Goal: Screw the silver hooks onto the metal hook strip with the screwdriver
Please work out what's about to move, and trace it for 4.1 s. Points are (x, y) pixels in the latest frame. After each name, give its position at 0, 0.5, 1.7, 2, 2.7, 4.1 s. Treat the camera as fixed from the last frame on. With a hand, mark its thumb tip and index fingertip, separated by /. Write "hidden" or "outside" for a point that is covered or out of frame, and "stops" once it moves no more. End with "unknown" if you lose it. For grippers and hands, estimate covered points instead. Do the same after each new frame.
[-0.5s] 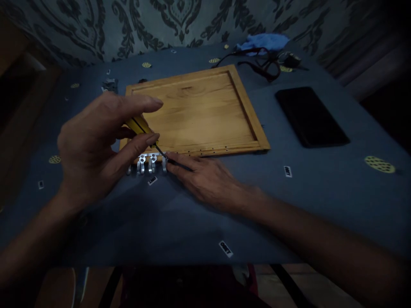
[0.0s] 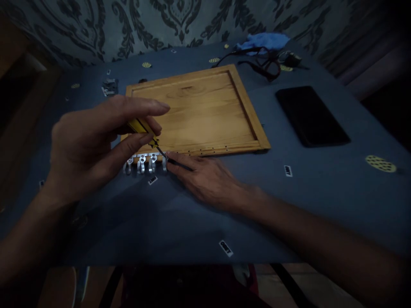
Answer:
yellow and black screwdriver: (145, 130) (133, 125) (140, 129) (141, 129) (143, 130) (141, 126)
left hand: (161, 144)/(165, 104) (144, 128)/(137, 78) (154, 136)/(153, 99) (154, 138)/(153, 101) (159, 134)/(164, 95) (158, 136)/(153, 94)

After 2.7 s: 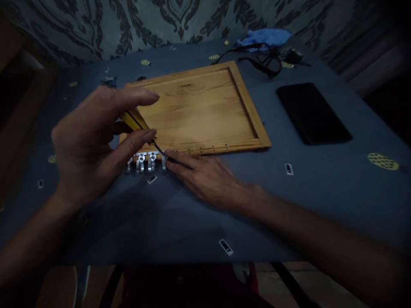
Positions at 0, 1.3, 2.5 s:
left hand: (157, 132)/(162, 90) (156, 134)/(150, 90) (154, 142)/(160, 90)

